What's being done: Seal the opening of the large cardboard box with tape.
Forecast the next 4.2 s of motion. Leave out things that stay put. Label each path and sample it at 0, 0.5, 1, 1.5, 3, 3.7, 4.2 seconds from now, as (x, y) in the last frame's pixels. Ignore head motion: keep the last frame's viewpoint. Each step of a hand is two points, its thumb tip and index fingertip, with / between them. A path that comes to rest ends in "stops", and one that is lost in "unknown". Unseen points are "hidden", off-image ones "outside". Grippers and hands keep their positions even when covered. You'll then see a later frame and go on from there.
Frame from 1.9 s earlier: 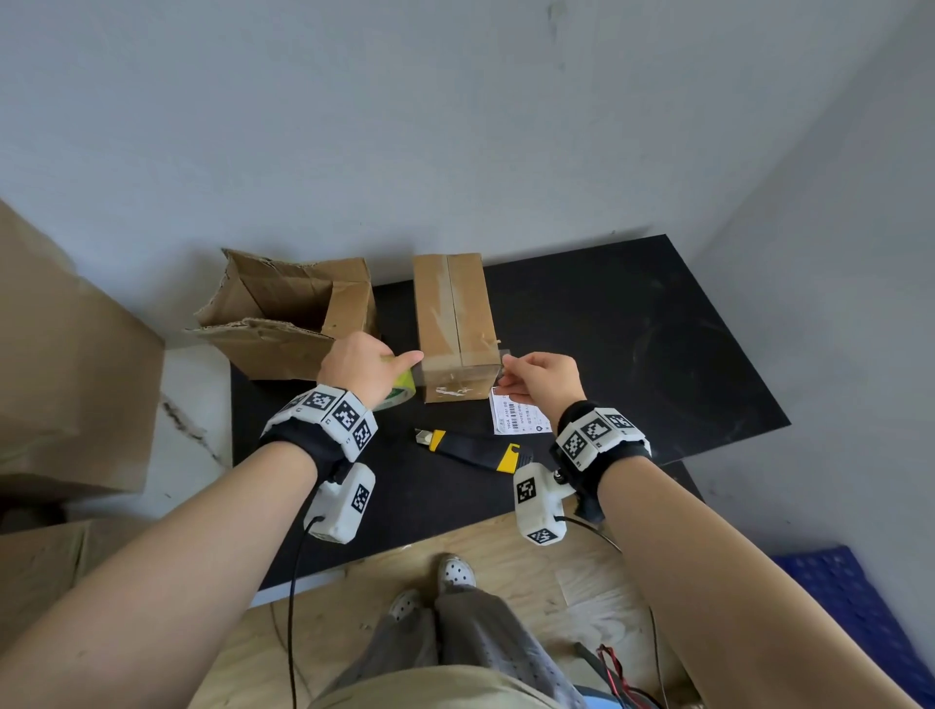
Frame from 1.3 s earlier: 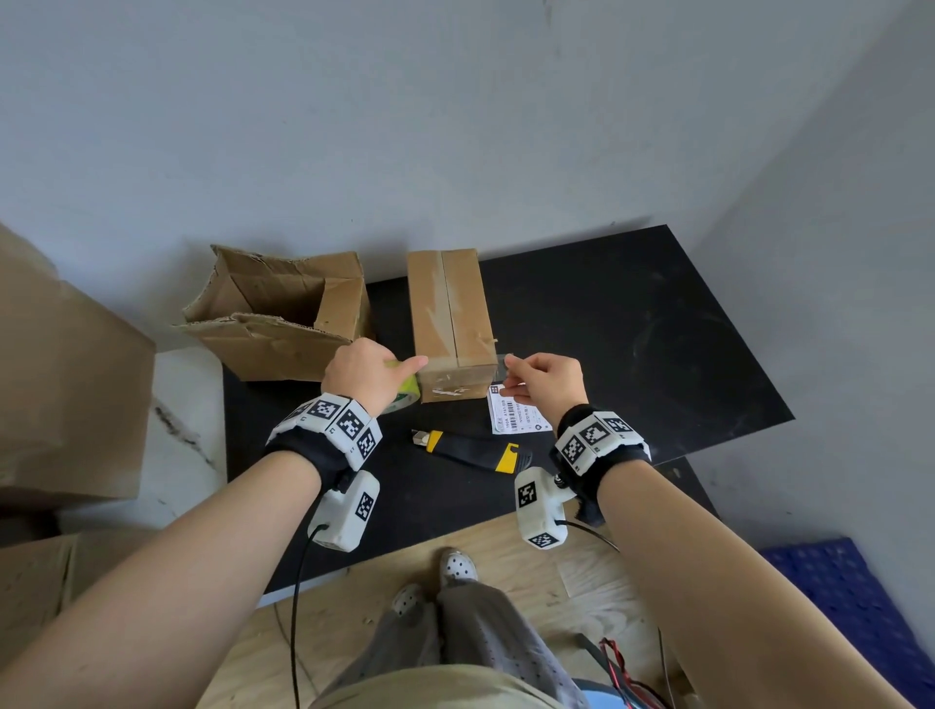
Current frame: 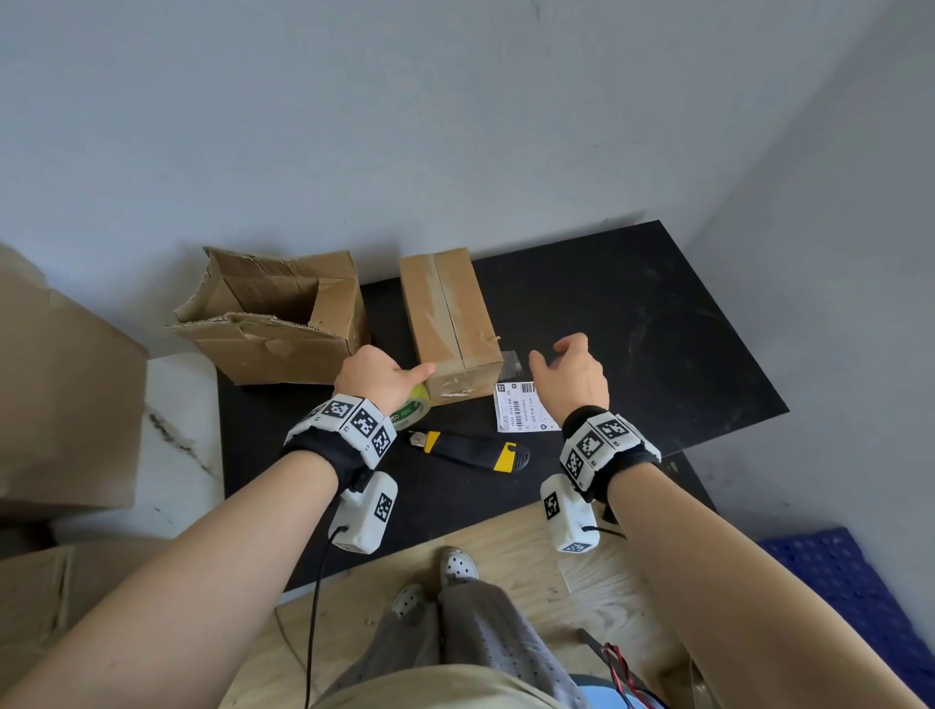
roll of clear yellowish tape: (408, 405) (396, 400) (382, 400) (374, 404) (371, 416) (371, 403) (358, 436)
black and yellow utility knife: (467, 450) (467, 450) (467, 450) (448, 447) (421, 424) (430, 434) (436, 453)
left hand: (436, 362)/(396, 394) (401, 369)/(397, 390) (402, 376)/(393, 372) (393, 374)/(395, 376) (387, 375)/(387, 377) (379, 367)/(380, 370) (365, 420)/(377, 401)
right hand: (535, 352)/(555, 347) (451, 405)/(429, 364) (462, 399)/(430, 362) (455, 444)/(458, 416) (421, 450)/(426, 423) (452, 482)/(448, 445) (453, 479)/(450, 426)

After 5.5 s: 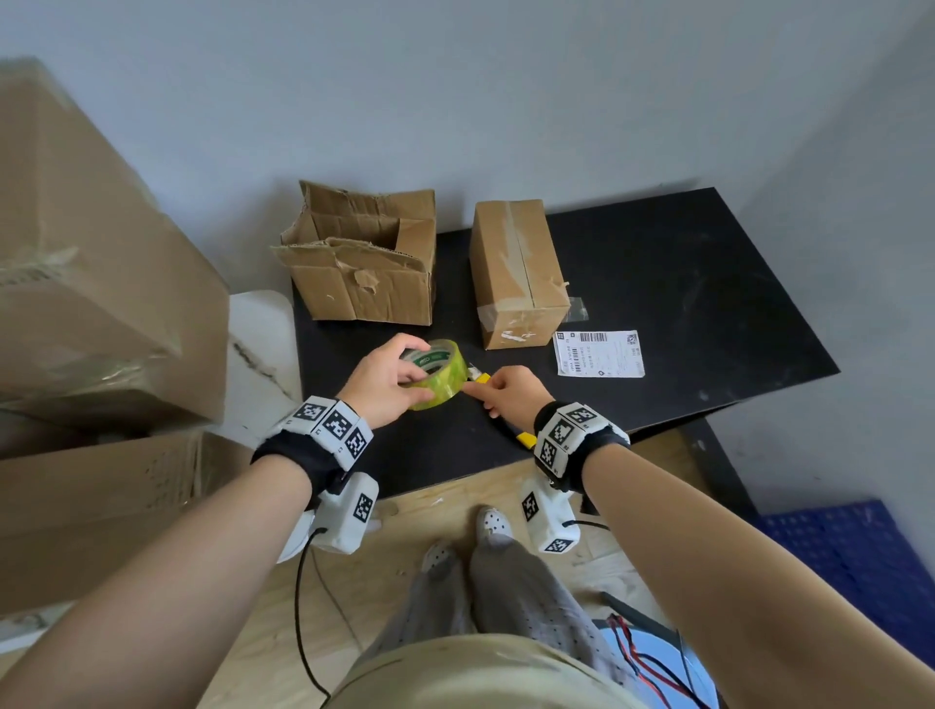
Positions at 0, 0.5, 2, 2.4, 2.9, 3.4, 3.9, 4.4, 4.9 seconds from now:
roll of clear yellowish tape: (432, 374) (421, 393) hidden hidden (439, 393) stops
left hand: (433, 396)/(434, 353) (440, 416)/(439, 404) (507, 309)/(499, 297) (513, 314)/(499, 312) (471, 317)/(495, 306) (502, 318)/(496, 311) (505, 325)/(497, 317) (512, 316)/(511, 303) (561, 308)/(497, 253)
right hand: (461, 383)/(485, 400) (487, 408)/(486, 400) (570, 299)/(563, 290) (552, 310)/(558, 305) (588, 311)/(556, 298) (557, 315)/(556, 307) (557, 325)/(562, 311) (559, 316)/(554, 302) (597, 327)/(556, 287)

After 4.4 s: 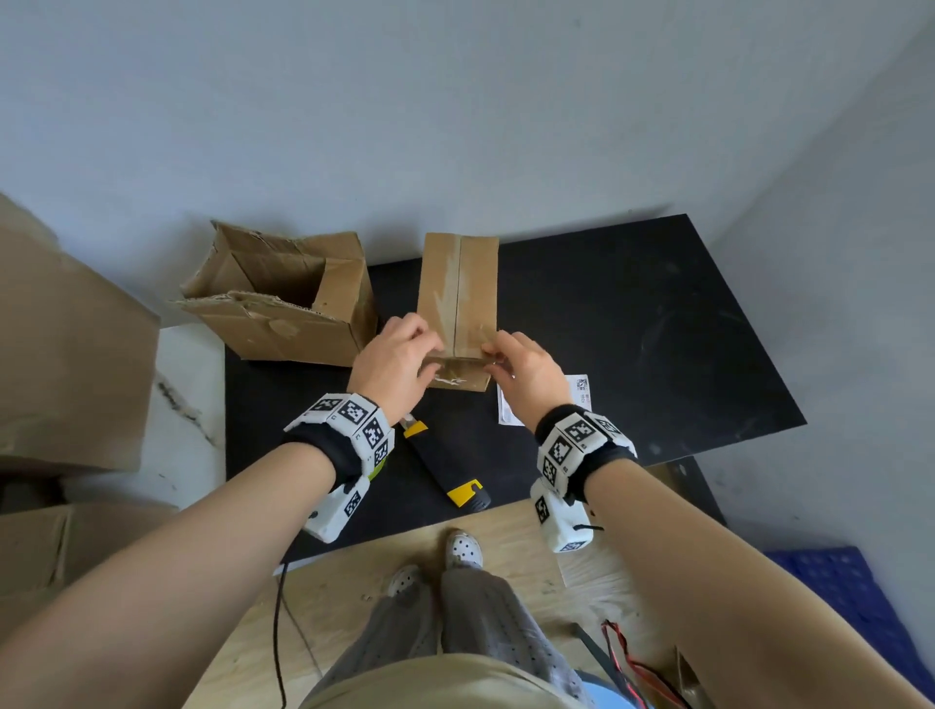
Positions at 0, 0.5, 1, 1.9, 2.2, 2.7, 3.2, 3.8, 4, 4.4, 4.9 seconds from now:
closed taped cardboard box: (457, 307) (454, 301) (464, 298) (497, 290) (487, 295) (466, 294) stops
roll of clear yellowish tape: (371, 462) (371, 462) (371, 462) (371, 462) (371, 462) (371, 462) (371, 462) (371, 462) (311, 473) (300, 493) (296, 489)
left hand: (438, 366)/(438, 353) (492, 359)/(427, 295) (454, 373)/(420, 269) (449, 313)/(445, 269) (455, 301)/(460, 280) (433, 335)/(428, 280) (406, 358)/(413, 336) (338, 495)/(357, 475) (347, 492)/(359, 469) (339, 492)/(341, 482) (349, 480)/(345, 470)
right hand: (491, 366)/(488, 350) (531, 380)/(490, 333) (518, 345)/(485, 252) (491, 311)/(559, 270) (478, 291)/(537, 284) (501, 330)/(496, 291) (485, 326)/(487, 329) (411, 472)/(414, 466) (410, 493)/(412, 488) (388, 478)/(399, 449) (387, 431)/(382, 431)

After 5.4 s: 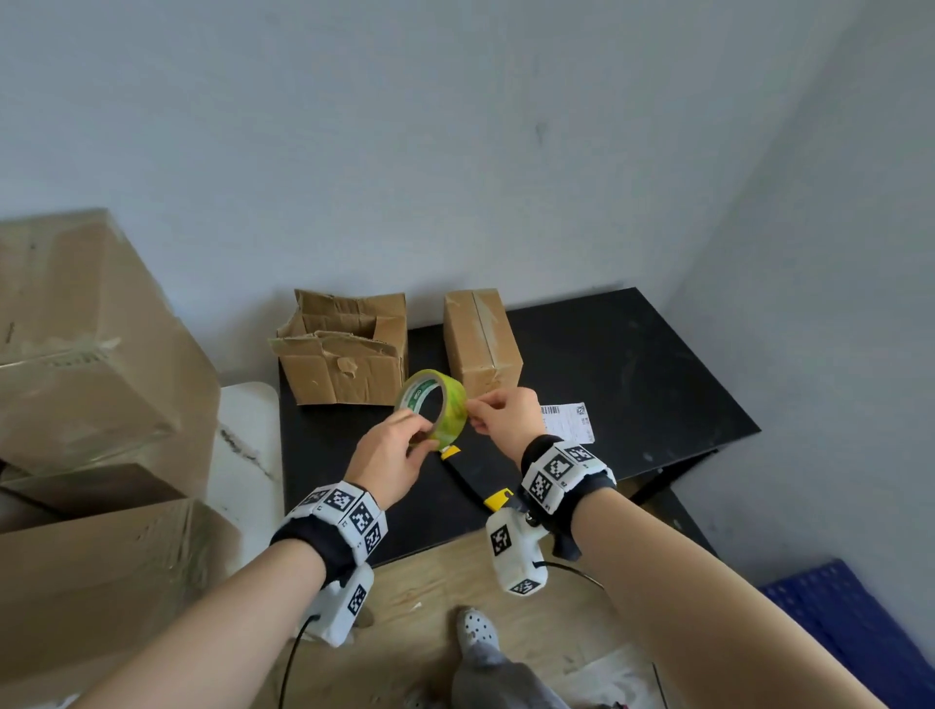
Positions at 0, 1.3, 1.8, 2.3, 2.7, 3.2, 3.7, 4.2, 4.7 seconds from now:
roll of clear yellowish tape: (432, 408) (449, 397) (453, 405) (458, 402) (442, 391) (443, 373) (443, 374) (452, 379) (443, 387)
left hand: (435, 442)/(433, 436) (445, 410)/(443, 406) (462, 382)/(447, 400) (460, 389)/(448, 402) (463, 364)/(429, 393) (467, 358)/(436, 375) (466, 361)/(436, 376) (476, 363)/(445, 378) (452, 369)/(452, 371)
right hand: (469, 402)/(466, 413) (468, 385)/(470, 391) (498, 373)/(494, 377) (505, 370)/(510, 375) (527, 358)/(528, 365) (529, 356)/(531, 361) (514, 353)/(526, 367) (522, 350)/(547, 354) (489, 388)/(470, 358)

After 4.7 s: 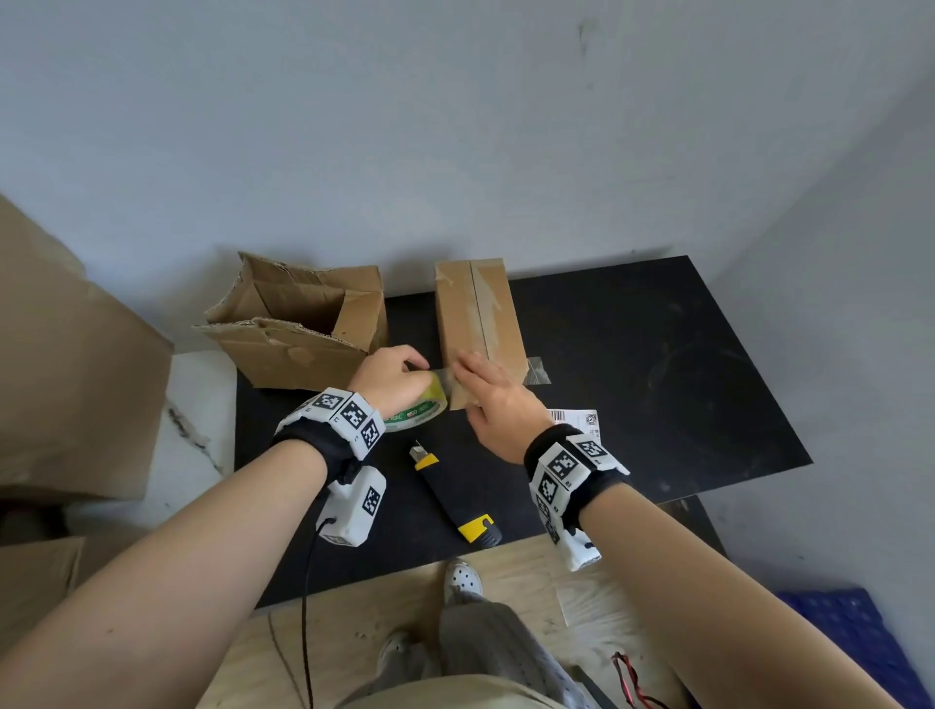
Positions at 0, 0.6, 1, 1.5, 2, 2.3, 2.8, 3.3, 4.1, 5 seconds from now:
roll of clear yellowish tape: (415, 401) (396, 400) (390, 406) (389, 413) (385, 427) (386, 423) (394, 420) (406, 416) (394, 425) (389, 424)
black and yellow utility knife: (451, 496) (451, 496) (451, 496) (443, 488) (477, 485) (486, 444) (447, 427) (453, 428) (454, 476) (453, 482)
left hand: (430, 375)/(431, 374) (423, 390)/(418, 374) (423, 399)/(417, 383) (422, 399)/(419, 386) (420, 403)/(415, 390) (420, 401)/(416, 389) (413, 383)/(413, 388) (417, 382)/(419, 390) (411, 390)/(414, 393) (405, 402)/(413, 393)
right hand: (473, 404)/(455, 360) (481, 407)/(458, 366) (457, 431)/(457, 412) (434, 521)/(455, 466) (466, 513)/(483, 481) (479, 477)/(483, 453) (441, 451)/(452, 435) (460, 465)/(459, 437) (461, 498)/(463, 446) (466, 422)/(456, 363)

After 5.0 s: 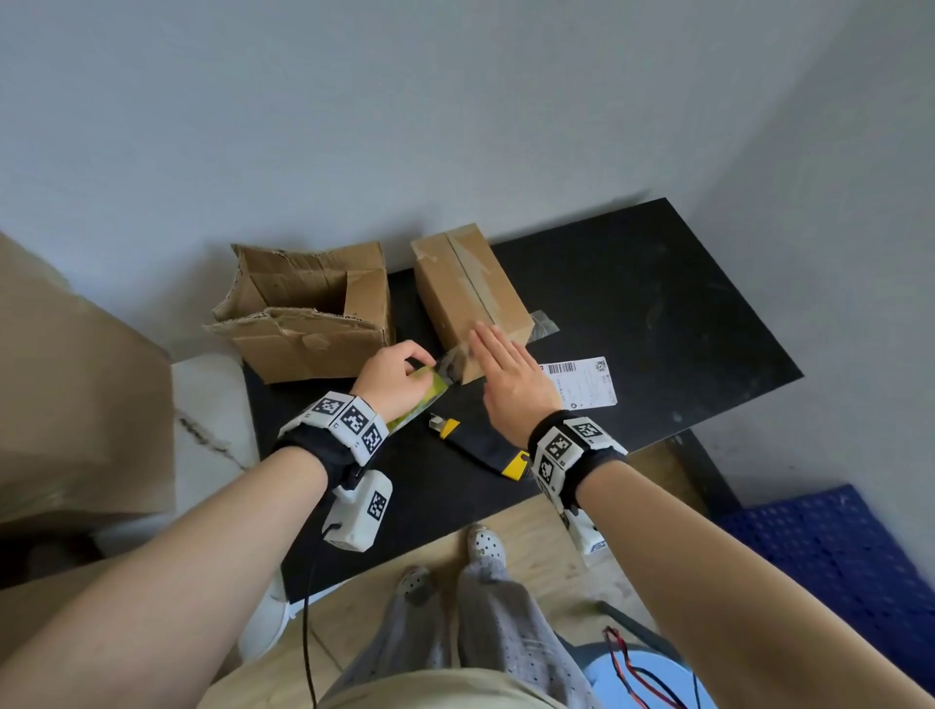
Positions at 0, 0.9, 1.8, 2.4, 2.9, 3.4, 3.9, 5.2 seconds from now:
roll of clear yellowish tape: (419, 395) (385, 425) (373, 445) (373, 455) (382, 454) (374, 446) stops
left hand: (429, 372)/(435, 363) (405, 408)/(404, 392) (382, 458)/(378, 441) (388, 476)/(388, 465) (409, 466)/(403, 461) (467, 378)/(463, 363) (463, 372)/(478, 321) (484, 342)/(465, 322)
right hand: (491, 383)/(473, 327) (439, 385)/(438, 371) (399, 430)/(406, 451) (409, 464)/(423, 463) (461, 448)/(464, 437) (540, 391)/(543, 378) (537, 342)/(525, 309) (506, 328)/(500, 306)

